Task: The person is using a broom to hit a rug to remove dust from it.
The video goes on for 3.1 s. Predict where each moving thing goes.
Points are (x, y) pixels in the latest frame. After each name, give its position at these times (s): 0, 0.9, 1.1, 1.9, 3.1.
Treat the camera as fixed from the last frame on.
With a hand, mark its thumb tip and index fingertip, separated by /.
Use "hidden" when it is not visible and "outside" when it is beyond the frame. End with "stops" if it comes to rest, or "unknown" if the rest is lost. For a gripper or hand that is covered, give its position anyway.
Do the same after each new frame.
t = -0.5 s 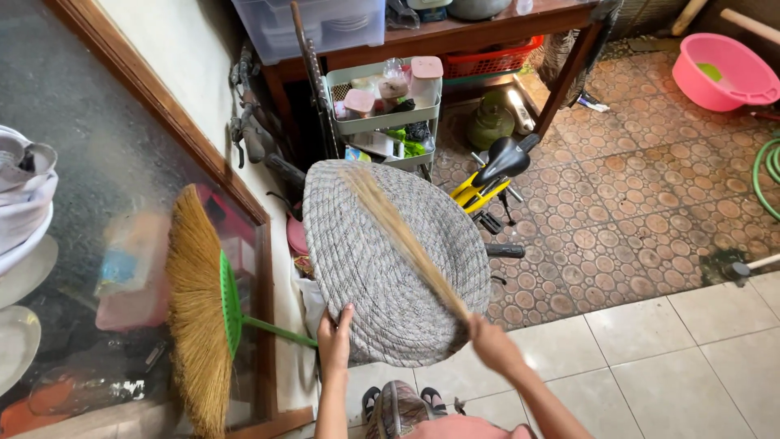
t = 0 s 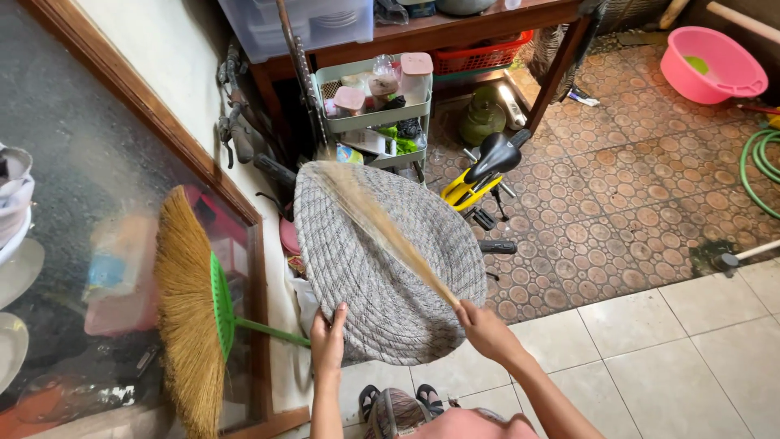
grey oval braided rug: (389, 262) (391, 260) (392, 261) (396, 254) (344, 196)
stick broom with yellow handle: (420, 266) (482, 242) (474, 223) (470, 259) (526, 254)
left hand: (342, 305)/(340, 298) (344, 309)/(342, 307) (347, 310)/(345, 314) (336, 299)/(315, 301) (344, 224)/(349, 218)
right hand: (464, 303)/(464, 313) (498, 262)/(504, 272) (497, 253)/(501, 266) (492, 285)/(495, 304) (542, 293)/(540, 316)

